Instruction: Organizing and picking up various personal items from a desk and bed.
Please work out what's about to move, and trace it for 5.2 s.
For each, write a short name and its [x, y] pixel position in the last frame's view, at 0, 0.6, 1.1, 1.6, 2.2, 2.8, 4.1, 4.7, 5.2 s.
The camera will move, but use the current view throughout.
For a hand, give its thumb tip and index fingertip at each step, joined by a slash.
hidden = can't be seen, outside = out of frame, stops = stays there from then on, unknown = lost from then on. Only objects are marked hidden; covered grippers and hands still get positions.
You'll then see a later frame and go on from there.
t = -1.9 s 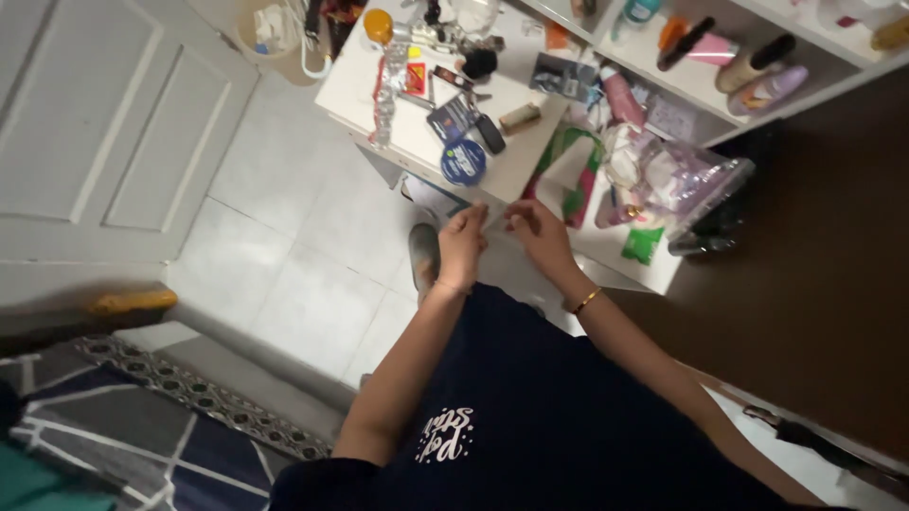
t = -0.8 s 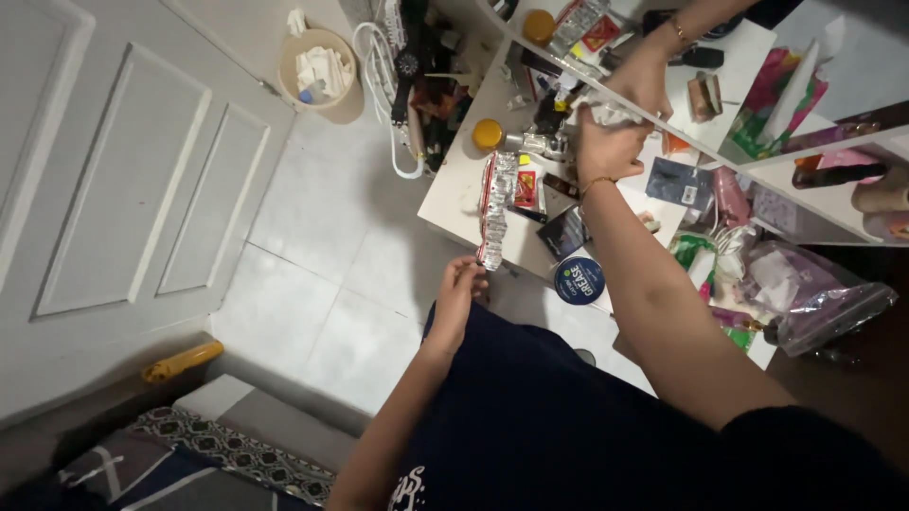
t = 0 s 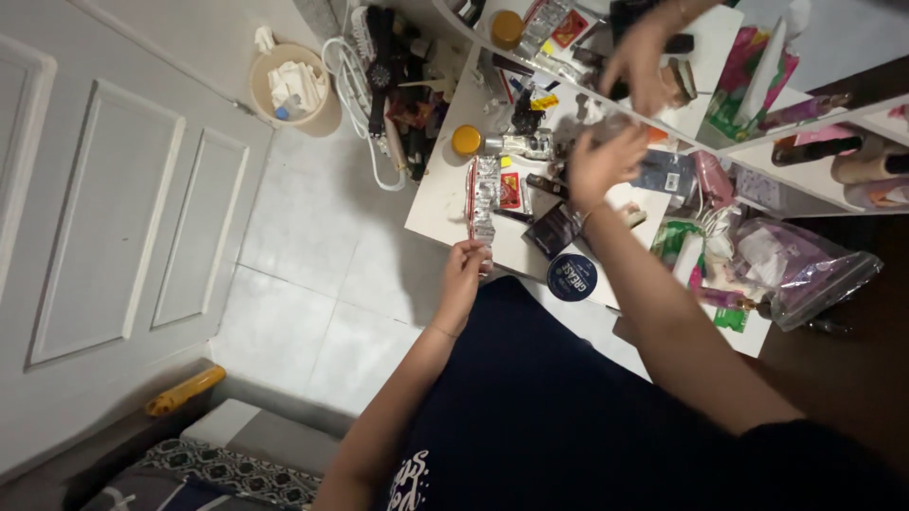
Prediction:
clear perfume bottle with white cap: [518, 143] [524, 148] [723, 220] [868, 181] [860, 163] stops
left hand: [484, 251]/[483, 245] [504, 255]/[506, 250] [614, 277]/[616, 271] [700, 300]/[699, 290] [697, 297]/[695, 288] [727, 306]/[722, 296] [765, 310]/[765, 287] [765, 306]/[763, 284] [752, 302]/[750, 282]
right hand: [584, 132]/[633, 120] [531, 163]/[526, 142] [703, 217]/[731, 197] [836, 183]/[864, 181] [827, 194]/[846, 181] [743, 305]/[753, 301] unknown

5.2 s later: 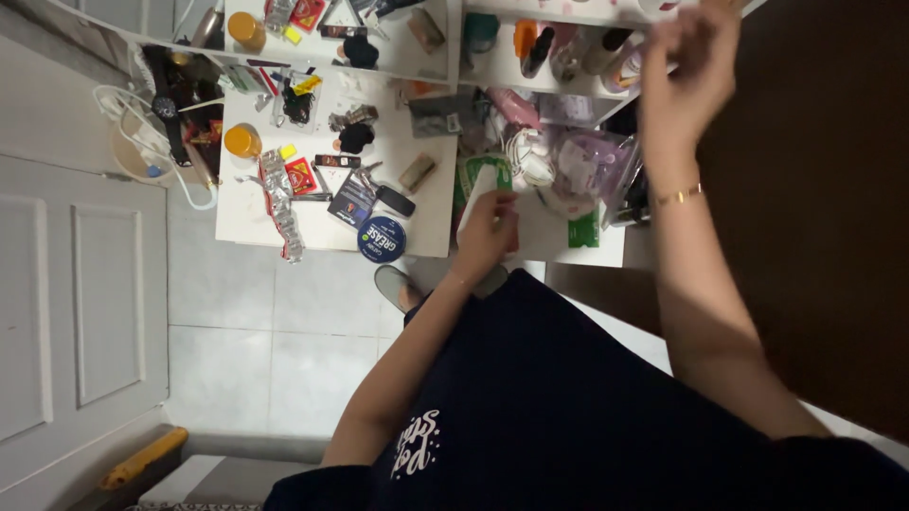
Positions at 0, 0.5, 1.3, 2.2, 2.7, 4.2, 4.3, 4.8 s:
pink bottle: [514, 109] [514, 109] [523, 111] [521, 105] [525, 59] [520, 43] stops
green and pink tissue pack: [484, 192] [484, 192] [484, 192] [484, 192] [484, 192] [497, 191] [506, 206] [555, 237]
left hand: [512, 215]/[509, 197] [521, 232]/[519, 220] [508, 242]/[503, 229] [535, 233]/[534, 219] [544, 237]/[543, 225] [497, 237]/[498, 224] [479, 228]/[480, 216] [487, 229]/[486, 222]
right hand: [656, 35]/[681, 28] [598, 197]/[615, 180] [521, 124]/[543, 94] [543, 109]/[548, 102] [539, 61]/[549, 46] [523, 224]/[527, 223] [535, 234]/[537, 231] [577, 283]/[578, 274]

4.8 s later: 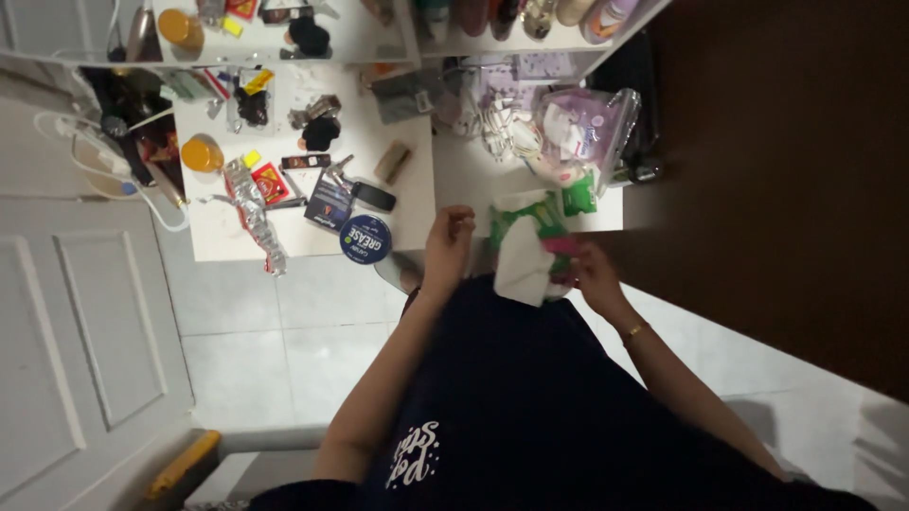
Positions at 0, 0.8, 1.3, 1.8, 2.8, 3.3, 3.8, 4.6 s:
green and pink tissue pack: [531, 241] [516, 166] stops
clear plastic bag with pink pouch: [585, 131] [590, 127] [539, 161] [493, 175] [454, 153] [452, 163] [460, 166] [450, 158]
dark square case: hidden hidden [584, 126] [584, 126] [517, 213] [521, 206] [521, 206] hidden
round cream pouch with cartoon face: hidden hidden hidden hidden [555, 150] [556, 146] [555, 143] [526, 212]
small green packet: [578, 196] [578, 196] [578, 196] [578, 196] [578, 196] hidden hidden [575, 161]
left hand: [467, 221]/[466, 213] [477, 229]/[476, 219] [529, 222]/[505, 195] [470, 225]/[478, 217] [432, 215]/[417, 194] [434, 219]/[418, 200] [439, 218]/[424, 196] [430, 213]/[414, 196]
right hand: [572, 259]/[572, 249] [559, 190]/[592, 192] [545, 212]/[549, 209] [571, 172]/[566, 175] [535, 210]/[541, 206] [569, 164]/[569, 172] [558, 165]/[560, 172] [544, 188]/[555, 176]

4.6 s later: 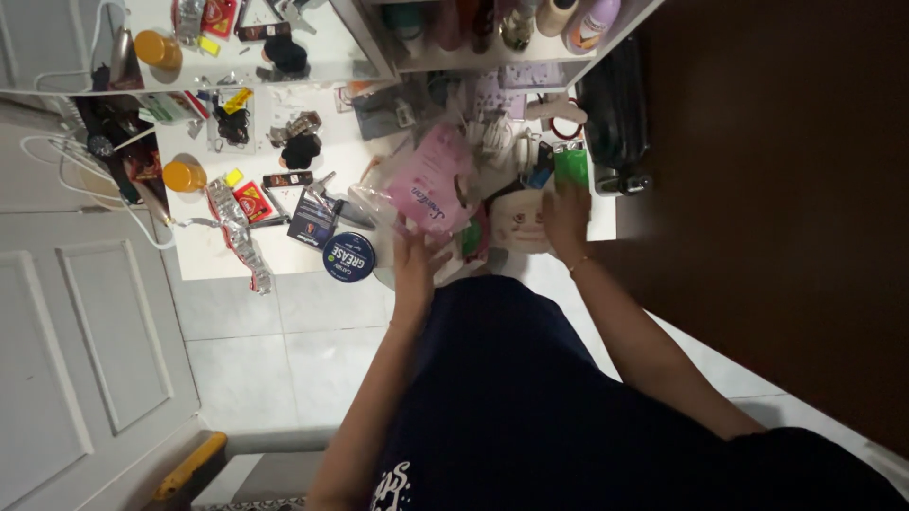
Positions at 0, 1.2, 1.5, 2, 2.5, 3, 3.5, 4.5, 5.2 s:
clear plastic bag with pink pouch: [428, 185] [408, 194] [397, 185] [383, 195] [334, 216] [262, 281] [227, 274] [228, 213] [393, 193]
white wrapper with pink floral print: hidden [534, 140] [562, 127] outside outside outside outside hidden hidden
left hand: [418, 230]/[403, 210] [407, 252]/[408, 232] [392, 241]/[381, 222] [386, 248]/[374, 225] [340, 269]/[355, 264] [270, 298]/[255, 282] [242, 309]/[251, 295] [225, 267]/[246, 256] [386, 249]/[398, 236]
right hand: [540, 196]/[551, 183] [560, 143]/[558, 146] [589, 160]/[573, 176] [511, 477]/[542, 437] outside/[239, 500] outside outside [270, 214]/[262, 210] [503, 173]/[505, 169]

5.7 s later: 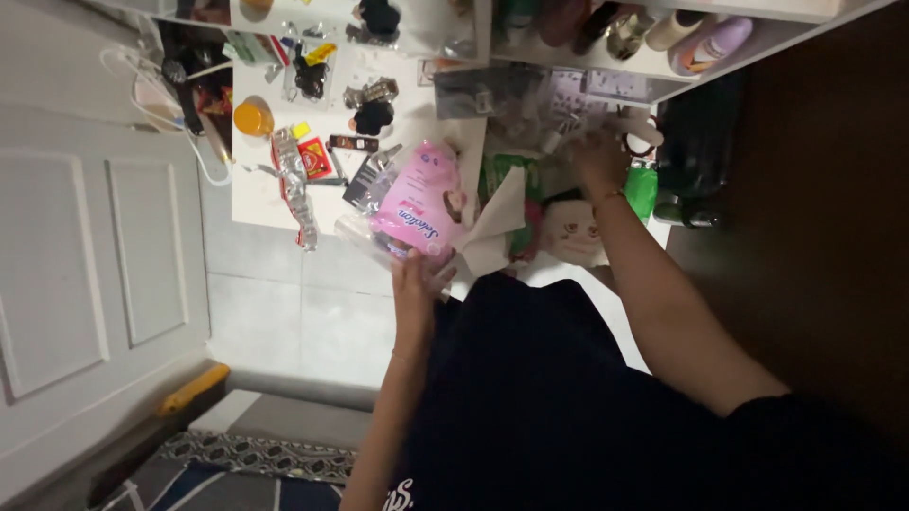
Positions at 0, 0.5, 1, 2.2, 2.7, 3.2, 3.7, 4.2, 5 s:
clear plastic bag with pink pouch: [420, 206] [407, 213] [404, 212] [603, 215] [600, 169] stops
white charger with cable: [565, 131] [549, 122] [528, 109] hidden hidden [857, 253] [707, 243] [728, 233] [620, 176]
left hand: [413, 253]/[422, 247] [400, 260]/[412, 252] [395, 260]/[412, 246] [586, 277]/[594, 246] [679, 296]/[673, 215] [606, 279]/[586, 291] [699, 249]/[698, 250] [685, 295]/[666, 269] [581, 185]/[579, 164]
right hand: [573, 143]/[585, 135] [500, 116]/[511, 117] [543, 104]/[547, 98] unknown

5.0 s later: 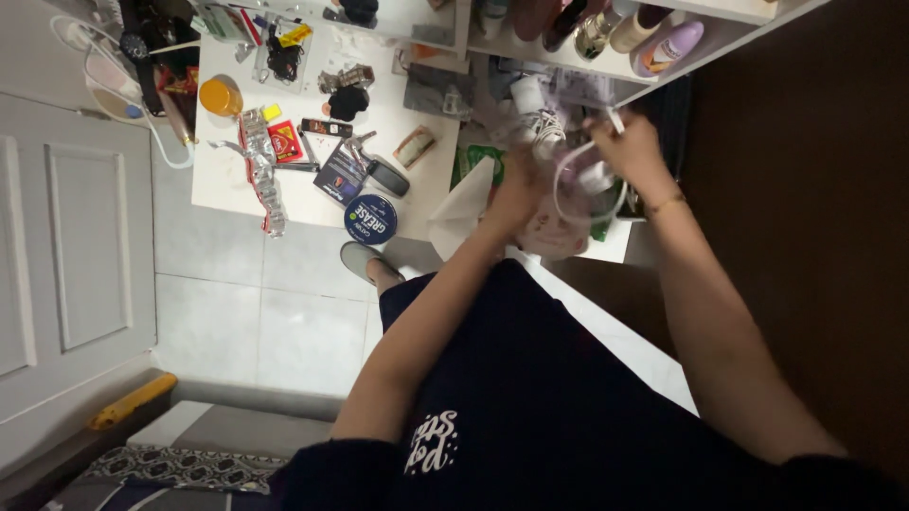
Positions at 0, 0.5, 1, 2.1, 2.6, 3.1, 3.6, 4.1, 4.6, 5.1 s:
white charger with cable: [589, 173] [614, 130] [580, 128] stops
crumpled white paper scraps: hidden hidden hidden [527, 213] [406, 212] [297, 210] [199, 209] [80, 51] [106, 68] [106, 68]
left hand: [553, 179]/[552, 159] [513, 200]/[503, 180] [483, 214]/[486, 196] [510, 203]/[520, 201] [437, 205]/[438, 195] [155, 182]/[162, 142] [113, 198]/[143, 188] outside/[13, 51] outside/[59, 108] [67, 177]/[110, 174]
right hand: [590, 125]/[595, 125] [553, 142]/[561, 80] [485, 117]/[490, 116] [486, 276]/[495, 255] [439, 197]/[405, 207] [193, 148]/[210, 185] [57, 204]/[86, 191] [51, 138]/[71, 115] [3, 109]/[30, 103] [65, 176]/[79, 177]

